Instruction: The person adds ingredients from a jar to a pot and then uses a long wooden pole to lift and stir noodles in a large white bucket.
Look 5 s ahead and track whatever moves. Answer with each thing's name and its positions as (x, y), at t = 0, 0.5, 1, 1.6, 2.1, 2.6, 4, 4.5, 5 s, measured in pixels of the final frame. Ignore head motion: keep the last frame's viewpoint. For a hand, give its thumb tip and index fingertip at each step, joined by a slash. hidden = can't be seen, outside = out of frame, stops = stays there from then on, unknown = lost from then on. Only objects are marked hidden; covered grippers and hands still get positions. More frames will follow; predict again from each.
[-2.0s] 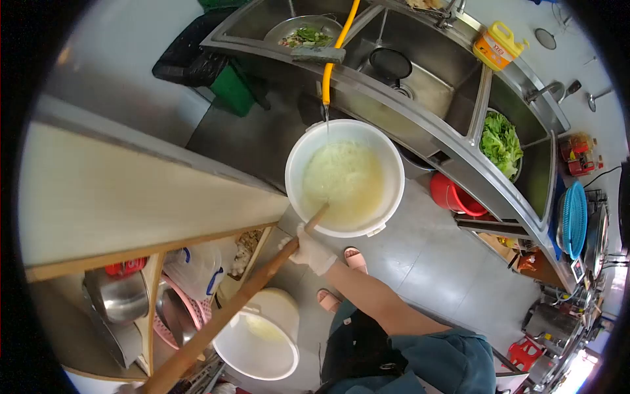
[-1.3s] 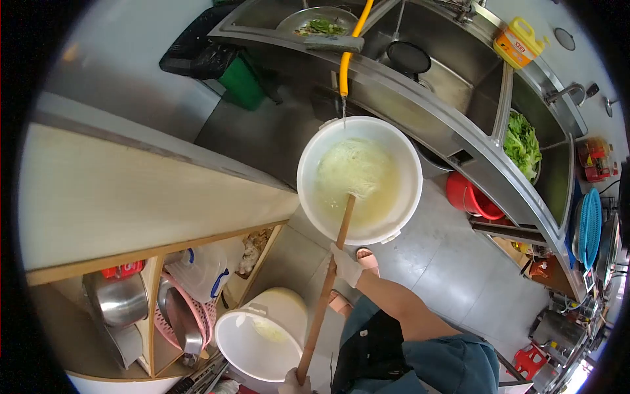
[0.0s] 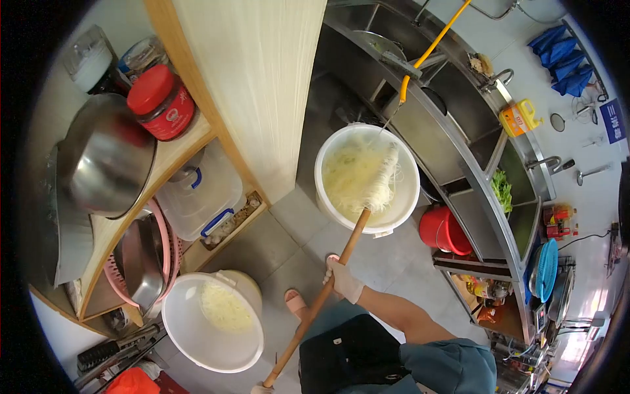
long wooden pole: (320, 298) (320, 308) (329, 301) (320, 302) (314, 297) hidden (329, 274) (331, 289) (335, 291)
left hand: (272, 386)/(268, 384) outside outside outside outside unknown
right hand: (327, 264)/(335, 262) (330, 263)/(335, 266) (332, 265)/(336, 271) (324, 263)/(328, 270) (331, 249)/(334, 256) unknown

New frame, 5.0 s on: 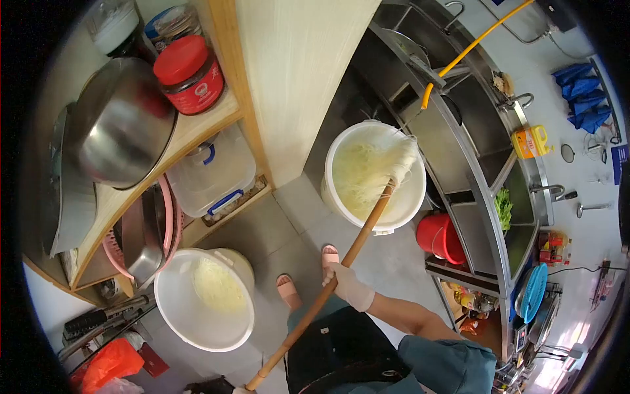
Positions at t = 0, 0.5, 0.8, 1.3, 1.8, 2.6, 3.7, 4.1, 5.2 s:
long wooden pole: (333, 283) (338, 290) (339, 291) (328, 285) (289, 257) hidden (318, 253) (317, 266) (329, 288)
left hand: (253, 388)/(253, 391) outside (250, 393)/outside outside outside unknown
right hand: (329, 264)/(332, 268) (331, 274)/(334, 280) (331, 273)/(332, 279) (324, 263)/(328, 268) (300, 211)/(304, 217) unknown

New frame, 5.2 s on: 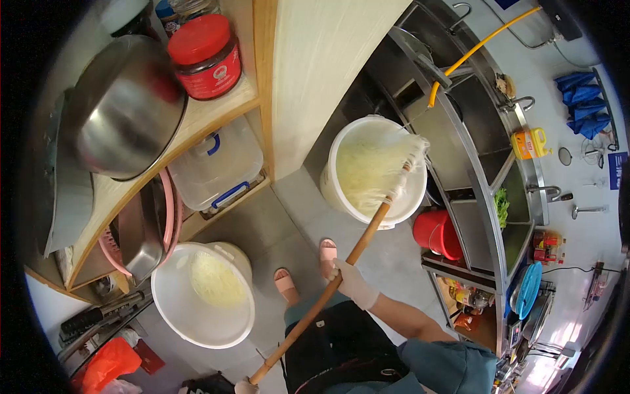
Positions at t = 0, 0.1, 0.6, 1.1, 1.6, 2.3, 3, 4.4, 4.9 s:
long wooden pole: (335, 283) (337, 278) (288, 252) (319, 215) (342, 186) (346, 207) (334, 239) (338, 279) (343, 281)
left hand: (254, 382)/(251, 382) (253, 381)/(250, 382) (179, 380)/(174, 382) unknown
right hand: (336, 260)/(339, 267) (336, 257)/(339, 263) (319, 191)/(322, 200) unknown

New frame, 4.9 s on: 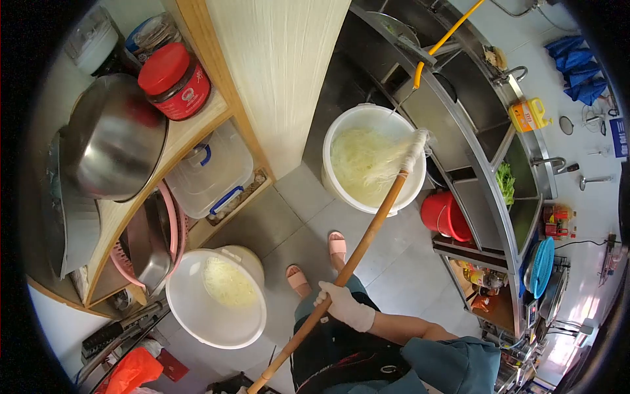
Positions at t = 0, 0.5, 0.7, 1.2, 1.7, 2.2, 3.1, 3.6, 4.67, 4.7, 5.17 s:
long wooden pole: (345, 273) (334, 280) (319, 283) (366, 218) (351, 210) (334, 243) (338, 271) (346, 275) (341, 274) (340, 273) (336, 273)
left hand: (247, 387)/(252, 391) outside (210, 393)/outside (251, 345)/(239, 373) (321, 297)/(311, 287) (285, 354)/(279, 354) (263, 380)/(262, 381) (270, 387)/(267, 387) (264, 393)/(262, 393) (263, 393)/(261, 393) outside
right hand: (322, 283)/(326, 291) (317, 283)/(320, 289) (314, 264)/(318, 270) (355, 186)/(354, 199) (351, 185)/(348, 193) (330, 230)/(330, 240) (325, 271)/(327, 274) (325, 278)/(328, 284) (323, 279)/(326, 283) (322, 278)/(325, 282) (326, 264)/(329, 271)

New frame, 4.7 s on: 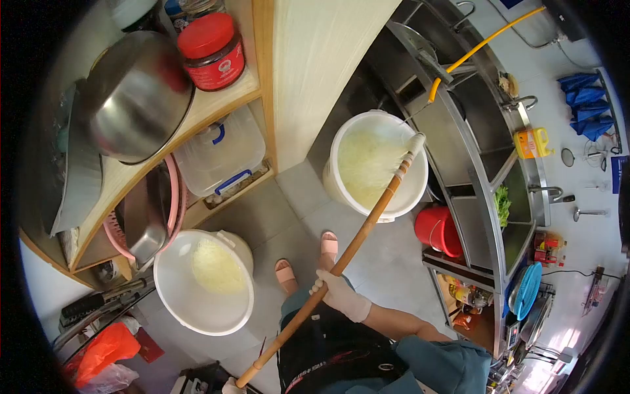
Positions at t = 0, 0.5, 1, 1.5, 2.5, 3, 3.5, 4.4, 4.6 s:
long wooden pole: (336, 270) (333, 268) (413, 197) (354, 204) (329, 248) (336, 258) (333, 266) (350, 229) (358, 212)
left hand: (242, 384)/(240, 384) (221, 387)/(216, 388) (518, 347)/(570, 325) (341, 292)/(329, 280) (266, 342)/(262, 343) (254, 367)/(251, 366) (246, 371)/(247, 375) unknown
right hand: (319, 271)/(322, 275) (324, 258)/(327, 265) (370, 169)/(362, 183) (351, 178)/(345, 185) (331, 226)/(335, 229) (328, 249)/(333, 256) (326, 256)/(330, 263) unknown

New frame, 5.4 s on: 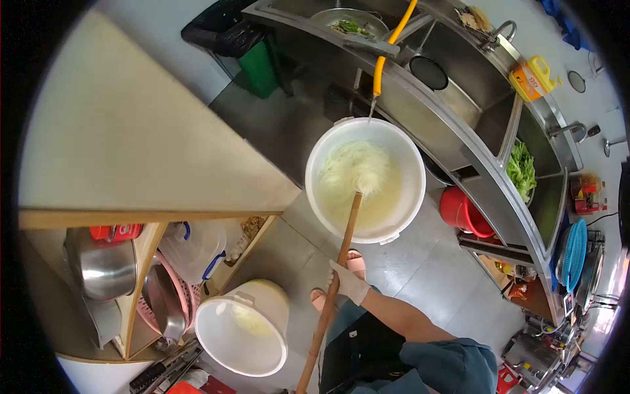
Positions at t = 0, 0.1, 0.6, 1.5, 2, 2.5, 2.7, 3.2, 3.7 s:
long wooden pole: (332, 290) (332, 291) (330, 298) (337, 314) (346, 321) (336, 323) (334, 323) (245, 341) (279, 311)
left hand: (306, 393)/outside (305, 392)/outside (292, 386)/(291, 386) outside outside outside outside outside outside
right hand: (331, 263)/(332, 269) (328, 270)/(330, 277) (318, 283)/(322, 286) (314, 315)/(320, 320) (307, 334)/(312, 340) (311, 324)/(316, 328) (311, 322)/(315, 328) (260, 276)/(267, 286) (328, 224)/(323, 235)

